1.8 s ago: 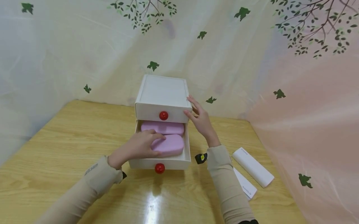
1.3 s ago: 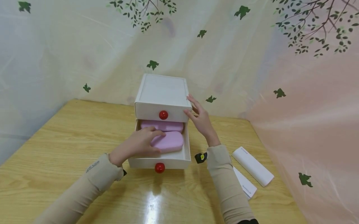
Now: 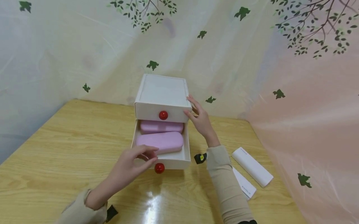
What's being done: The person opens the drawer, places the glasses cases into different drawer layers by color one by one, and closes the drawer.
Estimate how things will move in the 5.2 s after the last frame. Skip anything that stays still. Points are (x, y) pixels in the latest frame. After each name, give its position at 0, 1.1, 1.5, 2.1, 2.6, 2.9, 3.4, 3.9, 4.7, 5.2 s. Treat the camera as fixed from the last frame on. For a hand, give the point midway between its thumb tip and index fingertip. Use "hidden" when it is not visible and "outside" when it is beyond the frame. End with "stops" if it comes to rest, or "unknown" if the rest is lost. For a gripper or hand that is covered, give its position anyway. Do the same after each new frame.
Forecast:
white drawer with red knob: (160, 157) (160, 157) (160, 158) (160, 155) (159, 147) (159, 142) (159, 134) (160, 130) stops
left hand: (158, 157) (156, 174) (160, 173) (160, 168) (158, 159) (160, 153) (161, 142) (161, 135) (163, 132) (160, 133)

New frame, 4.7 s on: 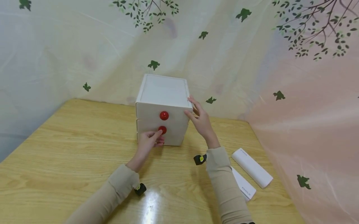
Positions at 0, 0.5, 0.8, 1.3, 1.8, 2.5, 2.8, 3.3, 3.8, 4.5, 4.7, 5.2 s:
left hand: (163, 133) (160, 133) (152, 123) (135, 104) (138, 103) (143, 101) (144, 101) (147, 101) stops
right hand: (187, 104) (188, 104) (187, 103) (187, 104) (187, 103) (187, 103) (188, 104) (191, 104) (193, 104) (199, 116) (197, 121) (188, 135)

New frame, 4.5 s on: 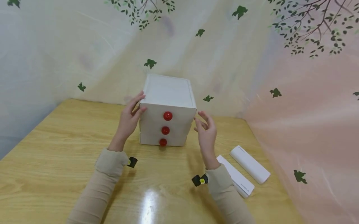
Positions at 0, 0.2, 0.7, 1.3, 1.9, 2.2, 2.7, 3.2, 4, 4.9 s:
white drawer with red knob: (163, 141) (163, 141) (163, 141) (163, 141) (162, 139) (162, 139) (162, 140) (163, 145) (163, 150) (163, 152)
right hand: (199, 115) (197, 121) (188, 136) (172, 144) (165, 140) (164, 140) (163, 144) (164, 153) (164, 160) (164, 165)

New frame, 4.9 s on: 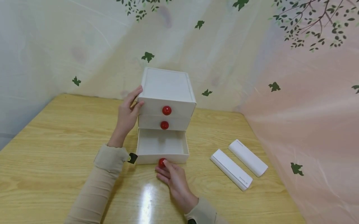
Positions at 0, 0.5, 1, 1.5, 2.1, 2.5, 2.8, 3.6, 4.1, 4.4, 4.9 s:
right hand: (163, 161) (163, 162) (162, 162) (160, 167) (159, 170) (170, 172) (183, 174) (216, 162) (227, 166) (230, 169) (230, 167)

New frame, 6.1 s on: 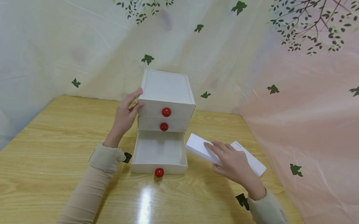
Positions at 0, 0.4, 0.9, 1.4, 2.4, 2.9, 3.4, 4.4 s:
white angular glasses case: (209, 151) (190, 148) (169, 146) (162, 145) (159, 146) (159, 144) (159, 139) (159, 139)
right hand: (211, 153) (194, 151) (175, 149) (167, 148) (162, 149) (162, 146) (163, 140) (167, 142)

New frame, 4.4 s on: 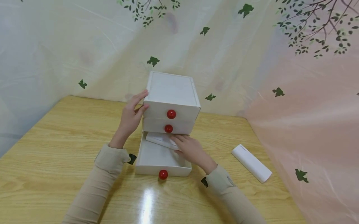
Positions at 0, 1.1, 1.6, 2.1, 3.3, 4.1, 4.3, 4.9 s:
white rounded glasses case: (252, 163) (252, 163) (252, 163) (252, 163) (251, 163) (244, 153) (240, 151) (226, 151)
right hand: (172, 144) (199, 143) (218, 142) (238, 146) (248, 159) (242, 152) (239, 150) (224, 152)

